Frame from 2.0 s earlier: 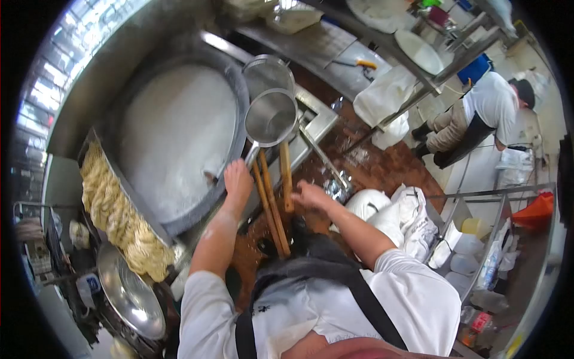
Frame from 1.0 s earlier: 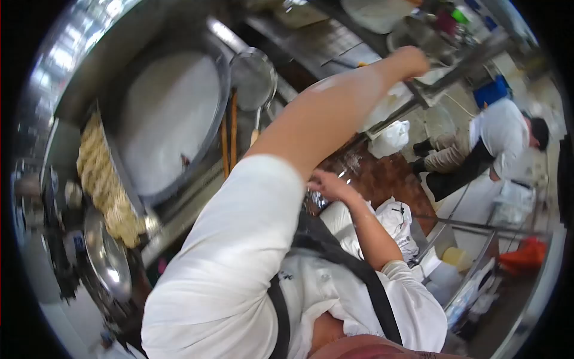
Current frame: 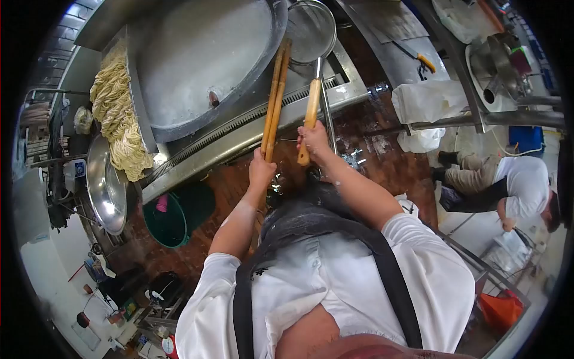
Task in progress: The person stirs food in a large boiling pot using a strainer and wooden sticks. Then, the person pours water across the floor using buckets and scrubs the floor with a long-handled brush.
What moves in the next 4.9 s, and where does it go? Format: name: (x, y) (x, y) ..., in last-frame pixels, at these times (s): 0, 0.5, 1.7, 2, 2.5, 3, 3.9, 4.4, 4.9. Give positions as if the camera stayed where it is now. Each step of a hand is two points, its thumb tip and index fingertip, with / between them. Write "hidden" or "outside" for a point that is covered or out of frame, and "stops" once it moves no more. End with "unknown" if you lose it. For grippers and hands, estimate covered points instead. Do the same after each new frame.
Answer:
mesh strainer with wooden handle: (315, 53) (375, 25) (398, 31) (380, 16) outside outside outside outside (325, 3)
wire skimmer with metal handle: (322, 79) (322, 79) (322, 79) (307, 63) (308, 55) (338, 53) (326, 63) (297, 57) (297, 57)
pair of long wooden sticks: (274, 103) (292, 157) (338, 76) stops
left hand: (271, 163)/(261, 149) (265, 212)/(267, 196) (345, 111)/(323, 96) (305, 146)/(295, 136) (353, 119)/(350, 120) (364, 139)/(352, 137) (352, 128)/(343, 133) (212, 96)/(207, 97) (202, 82)/(199, 83)
right hand: (299, 128)/(304, 125) (381, 124)/(384, 119) (406, 147)/(409, 145) (400, 127)/(401, 124) (337, 89)/(339, 80) (363, 87)/(364, 77) (372, 115)/(374, 106) (351, 117)/(353, 105) (360, 129)/(362, 118)

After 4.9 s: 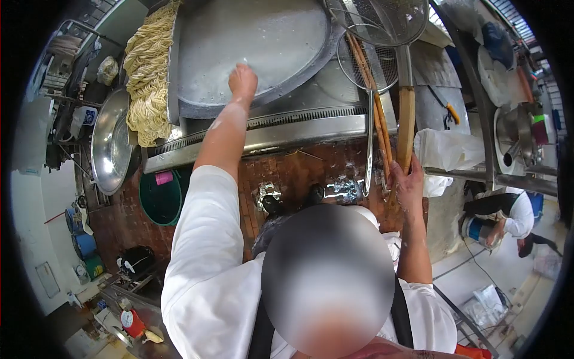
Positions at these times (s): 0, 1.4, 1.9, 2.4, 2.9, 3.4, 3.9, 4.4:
mesh strainer with wooden handle: (397, 38) outside (250, 38) (234, 67) (237, 76) (277, 60) (344, 50) (367, 37)
long metal spatula with dark handle: (242, 93) (242, 93) (242, 93) (227, 98) (226, 104) (225, 111) (257, 129) (285, 129)
left hand: (246, 71)/(242, 71) (222, 283)/(219, 284) (241, 289)/(243, 290) (225, 110)/(212, 111) (214, 114)/(213, 116) (201, 151)/(205, 158) (224, 203)/(228, 204) (250, 209)/(247, 204)
right hand: (393, 161)/(397, 152) (302, 23)/(304, 19) (291, 54)/(293, 55) (279, 100)/(281, 97) (277, 121)/(281, 125) (329, 155)/(334, 133) (369, 156)/(383, 135) (382, 142)/(391, 123)

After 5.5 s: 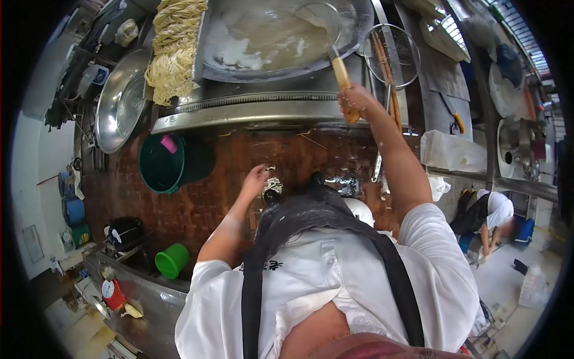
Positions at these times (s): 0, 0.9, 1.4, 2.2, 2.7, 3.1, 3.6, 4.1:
mesh strainer with wooden handle: (327, 38) (297, 1) outside (222, 25) (277, 73) (399, 76) (374, 70) outside
left hand: (270, 173)/(263, 164) (213, 199)/(210, 195) (216, 207)/(213, 207) (208, 214)/(207, 212) (193, 222)/(192, 219) (195, 210)/(194, 205) (198, 202)/(197, 198) (205, 211)/(204, 210)
right hand: (339, 94)/(339, 98) (311, 37)/(313, 41) outside (266, 52)/(268, 50) (315, 158)/(321, 153) (377, 189)/(391, 184) (379, 165)/(390, 152) outside

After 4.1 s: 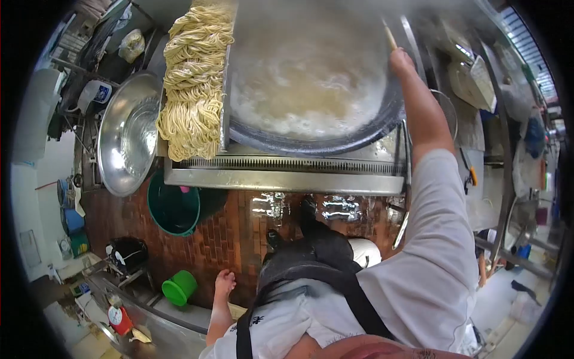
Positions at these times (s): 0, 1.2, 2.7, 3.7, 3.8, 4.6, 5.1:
mesh strainer with wooden handle: (384, 22) (300, 129) (374, 112) (444, 159) (418, 151) (427, 140) (433, 145)
left hand: (232, 273)/(230, 269) (222, 257)/(219, 250) (227, 263)/(224, 256) (236, 266)/(234, 258) (244, 267)/(241, 259) (252, 277)/(246, 270) (253, 275)/(247, 267)
right hand: (396, 53)/(400, 51) (351, 229)/(349, 223) (387, 193)/(388, 197) (394, 274)/(406, 272) (393, 265)/(403, 263) (405, 221)/(418, 211) (415, 221)/(438, 214)

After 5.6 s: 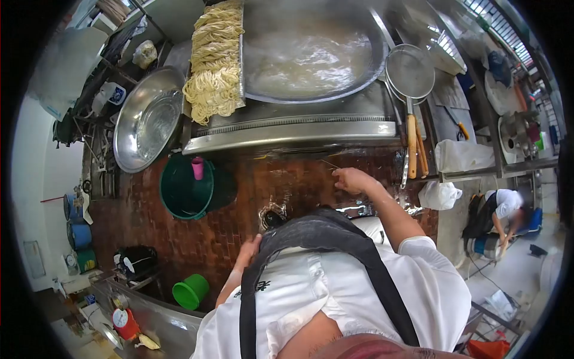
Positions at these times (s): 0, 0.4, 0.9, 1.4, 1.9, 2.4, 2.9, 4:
left hand: (260, 237)/(258, 242) (238, 231)/(239, 231) (230, 209)/(224, 201) (249, 194)/(240, 184) (255, 187)/(245, 177) (256, 182)/(246, 172) (240, 184)/(234, 172) (211, 190)/(211, 177)
right hand: (337, 185)/(335, 175) (303, 210)/(304, 200) (298, 189)/(297, 180) (320, 179)/(315, 173) (324, 165)/(319, 158) (322, 165)/(317, 158) (309, 173)/(306, 163) (255, 197)/(259, 183)

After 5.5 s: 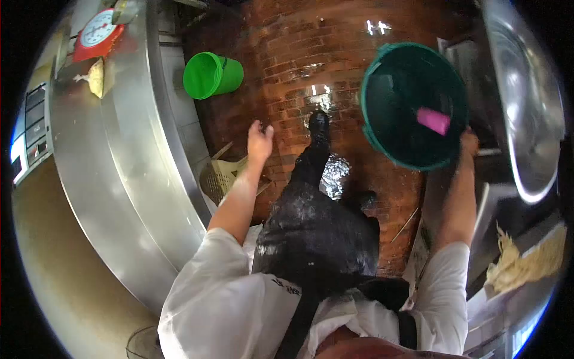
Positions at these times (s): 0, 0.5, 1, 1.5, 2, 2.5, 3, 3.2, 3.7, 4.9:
bright green plastic bucket: (213, 75) (223, 70) (269, 76) (285, 80) (366, 104) (458, 118) (443, 111) (438, 109) (432, 109) (273, 81)
left hand: (271, 127)/(258, 121) (234, 77)/(231, 73) (294, 90)/(285, 85) (289, 86)/(279, 84) (303, 121)/(294, 98) (441, 82)/(423, 69) (427, 76)/(406, 68) (426, 77)/(407, 70) (426, 106)/(424, 94) (272, 85)/(269, 72)
right hand: (466, 125)/(465, 134) (476, 146)/(481, 141) (475, 139)/(481, 138) (454, 132)/(458, 115) (427, 115)/(436, 107) (471, 157)/(459, 154) (454, 138)/(452, 138) (448, 133)/(448, 135) (440, 136)/(436, 140) (329, 114)/(330, 121)

